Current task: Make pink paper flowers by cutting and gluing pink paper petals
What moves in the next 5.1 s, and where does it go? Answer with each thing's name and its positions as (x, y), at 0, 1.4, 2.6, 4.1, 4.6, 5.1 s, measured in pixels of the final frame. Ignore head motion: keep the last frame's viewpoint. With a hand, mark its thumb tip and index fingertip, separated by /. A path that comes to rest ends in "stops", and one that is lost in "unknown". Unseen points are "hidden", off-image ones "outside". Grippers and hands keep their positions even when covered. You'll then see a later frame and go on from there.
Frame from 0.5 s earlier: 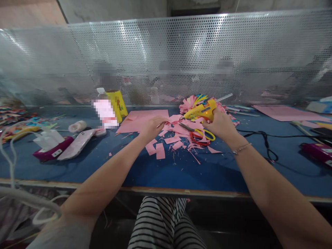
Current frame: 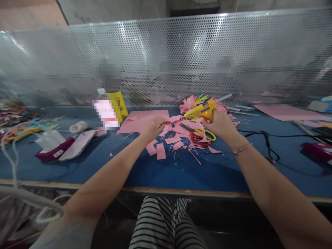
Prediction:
yellow hot glue gun: (202, 111) (206, 109) (207, 107) (230, 98) (226, 99) (224, 100)
red and yellow scissors: (197, 134) (197, 134) (197, 134) (197, 125) (165, 130) (169, 133)
pink paper flower: (173, 123) (174, 126) hidden (178, 137) stops
right hand: (203, 120)/(207, 113) (201, 116)/(206, 110) (205, 115)/(210, 109) (224, 109)/(230, 99) (222, 110)/(226, 101) (220, 111)/(225, 101)

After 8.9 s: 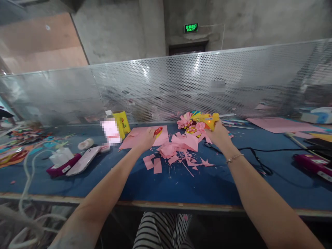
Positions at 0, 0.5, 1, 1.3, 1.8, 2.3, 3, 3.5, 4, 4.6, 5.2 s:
yellow hot glue gun: (210, 120) (217, 116) (210, 120) (205, 123) (203, 125) (203, 124) (197, 126) (196, 127) (195, 128) (200, 126) (214, 133)
red and yellow scissors: (156, 133) (190, 141) (185, 146) stops
pink paper flower: (168, 150) (168, 150) (169, 150) (171, 151) (159, 141) (161, 144) (167, 144) (167, 141) stops
left hand: (156, 136)/(159, 134) (189, 143)/(194, 143) (179, 155)/(176, 145) (177, 157)/(175, 146) (156, 131)/(167, 136) (161, 139)/(160, 138) (169, 142)/(167, 139) (168, 141)/(165, 139) (164, 133)/(161, 139) unknown
right hand: (207, 128)/(210, 122) (210, 126)/(215, 119) (207, 128)/(211, 122) (205, 131)/(208, 124) (203, 132)/(207, 125) (203, 132)/(206, 126) (198, 133)/(199, 127) (196, 134)/(199, 127) (194, 136)/(198, 127) (202, 132)/(205, 129) unknown

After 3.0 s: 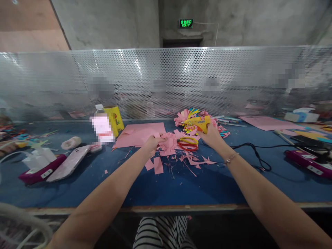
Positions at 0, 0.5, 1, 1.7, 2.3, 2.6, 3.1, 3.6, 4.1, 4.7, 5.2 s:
yellow hot glue gun: (201, 123) (200, 124) (199, 125) (204, 123) (218, 130) (226, 134) (238, 140) stops
red and yellow scissors: (185, 143) (185, 143) (185, 143) (185, 143) (185, 143) (185, 143) (186, 143) (186, 141) (191, 137) (190, 142) (190, 142)
pink paper flower: (168, 142) (167, 139) (166, 137) (166, 138) (166, 139) (166, 138) stops
left hand: (170, 139)/(167, 137) (168, 139)/(165, 136) (165, 131)/(161, 137) unknown

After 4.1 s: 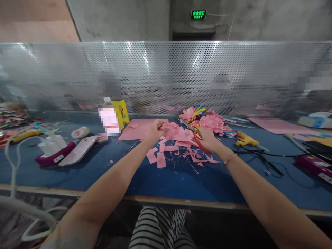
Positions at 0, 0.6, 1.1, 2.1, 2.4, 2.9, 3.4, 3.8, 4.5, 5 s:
right hand: (192, 137)/(195, 135) (188, 142)/(194, 142) stops

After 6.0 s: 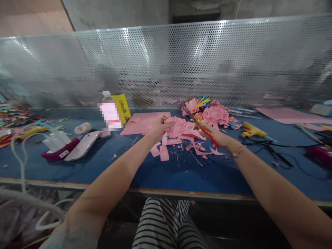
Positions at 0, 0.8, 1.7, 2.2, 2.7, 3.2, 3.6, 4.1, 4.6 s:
red and yellow scissors: (200, 126) (198, 131) stops
right hand: (197, 131)/(195, 130) (192, 133)/(196, 135) (193, 134)/(196, 135) (191, 134)/(196, 137) (191, 132)/(193, 137) (190, 132)/(192, 137) (192, 135)/(195, 137) stops

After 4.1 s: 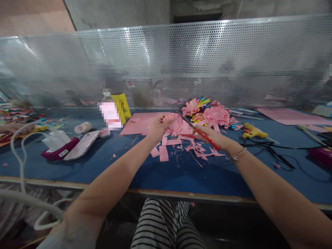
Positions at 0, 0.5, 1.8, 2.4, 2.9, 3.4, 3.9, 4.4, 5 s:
red and yellow scissors: (197, 130) (196, 130) (200, 130) (195, 127) (195, 130) (199, 127) (200, 126) (205, 123) (199, 126)
pink paper flower: (174, 124) (175, 124) (173, 125) (177, 136) (181, 135) (184, 130) (186, 128) (190, 125) (184, 129)
left hand: (174, 119)/(173, 117) (175, 119)/(173, 120) (174, 121)/(172, 120) (177, 132)/(179, 131) (177, 136)/(178, 132) (182, 133)/(178, 128) (181, 137)/(178, 133) (168, 131)/(168, 130) (180, 128)/(176, 130)
right hand: (193, 134)/(195, 136) (193, 134)/(193, 138) (194, 133)/(199, 136) (188, 132)/(192, 131) (187, 134)/(192, 129) (190, 130)/(197, 129) (191, 129)/(198, 127) (196, 126)/(202, 124) (189, 132)/(195, 126)

